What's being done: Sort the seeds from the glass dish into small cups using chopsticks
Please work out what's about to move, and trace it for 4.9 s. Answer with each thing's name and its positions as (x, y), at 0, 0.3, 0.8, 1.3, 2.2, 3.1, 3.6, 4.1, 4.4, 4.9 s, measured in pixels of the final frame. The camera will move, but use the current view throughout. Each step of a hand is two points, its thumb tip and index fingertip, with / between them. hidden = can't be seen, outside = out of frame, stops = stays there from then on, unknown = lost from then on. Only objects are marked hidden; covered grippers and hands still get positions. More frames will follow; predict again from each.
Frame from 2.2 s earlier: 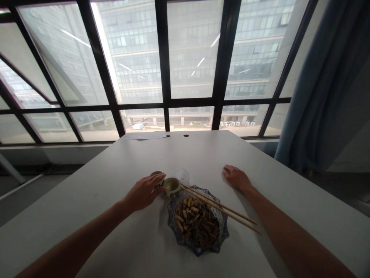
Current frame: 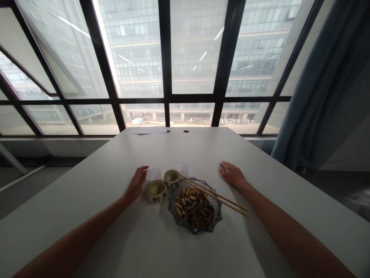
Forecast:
pair of wooden chopsticks: (215, 195) (215, 195) (215, 195) (214, 193) (207, 179) (207, 186) (210, 176) (208, 181) (211, 179) (215, 177)
left hand: (145, 171)/(148, 168) (146, 185)/(144, 175) (160, 201)/(152, 183) (159, 200)/(154, 183) (162, 199)/(157, 181) stops
right hand: (221, 169)/(219, 165) (223, 183)/(219, 176) (221, 218)/(215, 187) (228, 202)/(216, 181) (194, 171)/(201, 184) (191, 190)/(200, 195) (200, 169)/(201, 179) (195, 180)/(202, 187) (198, 177)/(204, 183) (202, 175)/(205, 180)

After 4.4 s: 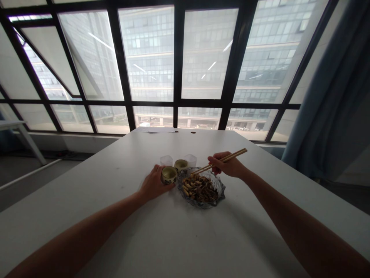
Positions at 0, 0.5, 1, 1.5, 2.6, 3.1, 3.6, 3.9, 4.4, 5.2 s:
pair of wooden chopsticks: (217, 163) (220, 161) (219, 161) (219, 162) (225, 158) (223, 158) (210, 165) (211, 161) (213, 167) (214, 167)
right hand: (206, 159)/(211, 167) (209, 156)/(211, 165) (207, 158)/(210, 166) (207, 158)/(210, 166) (219, 150)/(218, 158) (216, 152)/(214, 159) (199, 159)/(199, 167) (205, 154)/(200, 164) (202, 165)/(207, 173) (200, 166)/(206, 175)

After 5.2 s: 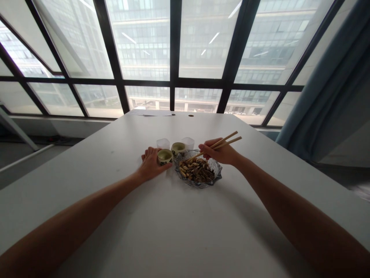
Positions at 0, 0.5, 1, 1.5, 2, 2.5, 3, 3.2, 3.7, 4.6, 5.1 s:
pair of wooden chopsticks: (213, 148) (215, 148) (221, 140) (221, 141) (220, 141) (221, 138) (214, 149) (207, 153) (228, 140) (230, 145) (221, 141)
right hand: (199, 147)/(204, 156) (198, 150)/(206, 156) (207, 133)/(211, 143) (210, 135)/(209, 144) (209, 136)/(210, 145) (207, 132)/(207, 142) (199, 139)/(199, 150) (190, 148)/(192, 156) (211, 138)/(215, 149) (212, 137)/(221, 154) (206, 137)/(210, 149)

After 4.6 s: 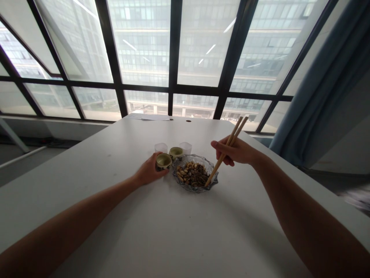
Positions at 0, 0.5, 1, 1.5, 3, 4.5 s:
pair of wooden chopsticks: (226, 151) (217, 147) (215, 153) (215, 152) (211, 151) (224, 140)
left hand: (167, 170)/(163, 154) (167, 170)/(164, 154) (167, 170)/(164, 153) (167, 170)/(163, 153) (169, 166)/(165, 156) (155, 158)/(154, 156)
right hand: (209, 143)/(217, 160) (203, 143)/(207, 155) (200, 147)/(208, 161) (200, 147)/(207, 159) (198, 147)/(200, 156) (216, 128)/(212, 142)

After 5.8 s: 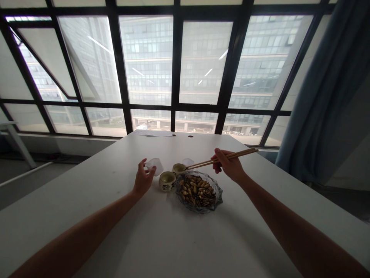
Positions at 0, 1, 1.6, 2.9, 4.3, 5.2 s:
pair of wooden chopsticks: (221, 159) (228, 157) (228, 156) (223, 159) (214, 167) (221, 162)
small clear plastic cup: (154, 167) (185, 175) (183, 167) (157, 168) stops
left hand: (155, 166)/(146, 159) (179, 187)/(191, 184) (176, 174)/(183, 163) (156, 174)/(155, 161) stops
right hand: (214, 149)/(213, 160) (221, 145)/(218, 157) (222, 145)/(218, 157) (221, 148)/(220, 159) (203, 163)/(206, 172) (216, 151)/(217, 161)

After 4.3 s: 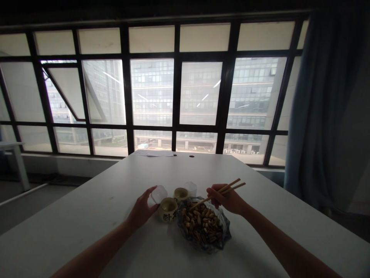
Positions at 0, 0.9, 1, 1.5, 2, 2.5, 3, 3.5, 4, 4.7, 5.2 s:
pair of wooden chopsticks: (217, 194) (225, 187) (226, 185) (188, 184) (204, 180) (215, 191) (210, 196) (210, 197) (210, 195) (218, 185) (217, 185)
right hand: (206, 189)/(210, 199) (219, 175)/(221, 186) (220, 173)/(221, 185) (178, 176)/(179, 187) (193, 171)/(193, 183) (204, 183)/(210, 196) (199, 186)/(205, 200) (201, 184)/(206, 199) (199, 185)/(205, 199) (210, 173)/(211, 185) (211, 173)/(211, 186)

